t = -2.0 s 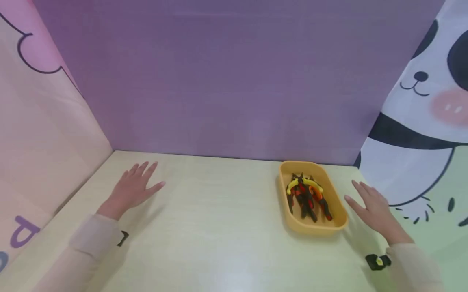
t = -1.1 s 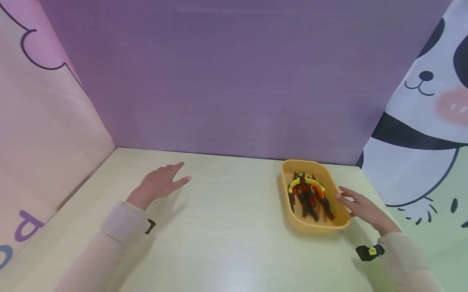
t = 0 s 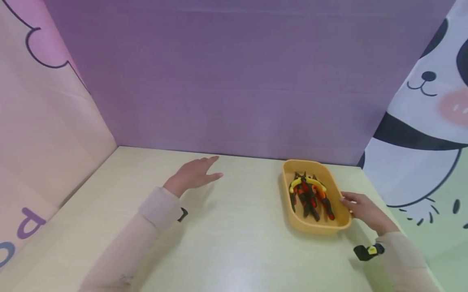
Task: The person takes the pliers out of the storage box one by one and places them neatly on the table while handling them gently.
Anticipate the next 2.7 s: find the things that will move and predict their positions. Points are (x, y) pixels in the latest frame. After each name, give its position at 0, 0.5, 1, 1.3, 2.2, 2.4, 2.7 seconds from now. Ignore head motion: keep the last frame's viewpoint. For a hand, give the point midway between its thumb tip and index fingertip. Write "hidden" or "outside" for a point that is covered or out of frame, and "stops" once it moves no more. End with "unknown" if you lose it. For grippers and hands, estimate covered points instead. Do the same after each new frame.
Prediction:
left hand: (221, 165) (240, 165) (264, 164) (273, 164) (291, 169) (295, 170) unknown

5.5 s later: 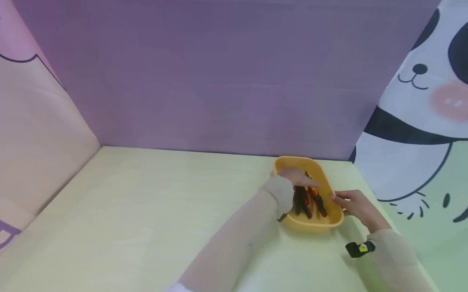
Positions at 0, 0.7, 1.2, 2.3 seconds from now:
yellow and black needle-nose pliers: hidden hidden (305, 189) (298, 176)
left hand: (313, 186) (309, 183) (307, 185) (301, 177)

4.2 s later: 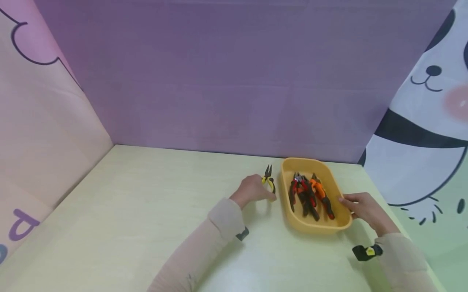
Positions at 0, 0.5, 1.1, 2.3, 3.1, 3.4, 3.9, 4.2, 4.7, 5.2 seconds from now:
yellow and black needle-nose pliers: (267, 181) (261, 183) (259, 186) stops
left hand: (271, 194) (265, 194) (262, 197) (268, 204) (266, 206) (266, 206) (266, 206) (267, 205) (268, 202) (275, 191)

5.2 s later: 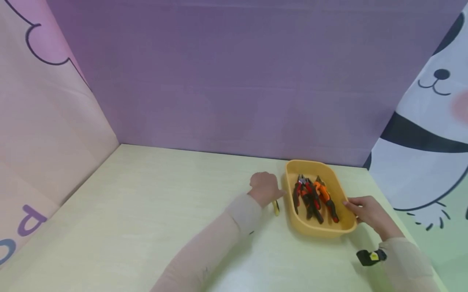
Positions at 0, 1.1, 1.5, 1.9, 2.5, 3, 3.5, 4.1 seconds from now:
orange and black needle-nose pliers: (321, 191) (321, 191) (321, 191) (321, 191) (321, 191) (321, 191) (321, 191) (319, 174)
left hand: (278, 192) (313, 193) (321, 193) (325, 195) (333, 198) stops

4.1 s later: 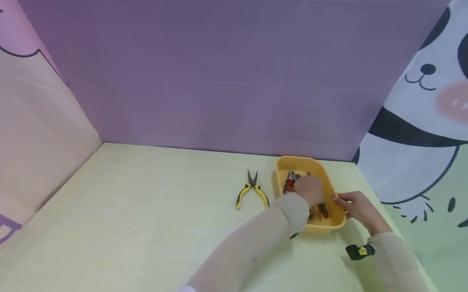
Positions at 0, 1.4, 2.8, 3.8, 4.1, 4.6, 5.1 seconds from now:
orange and black needle-nose pliers: (310, 176) (303, 176) (281, 178) (245, 167) (238, 167) (226, 171) (222, 174)
left hand: (320, 195) (319, 197) (293, 192) (258, 182) (250, 181) (236, 183) (231, 183)

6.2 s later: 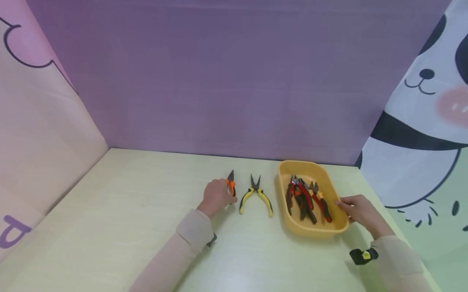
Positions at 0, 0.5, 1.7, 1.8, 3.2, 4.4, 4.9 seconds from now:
left hand: (233, 198) (233, 202) (233, 204) (233, 205) (236, 197) (273, 192) (284, 193)

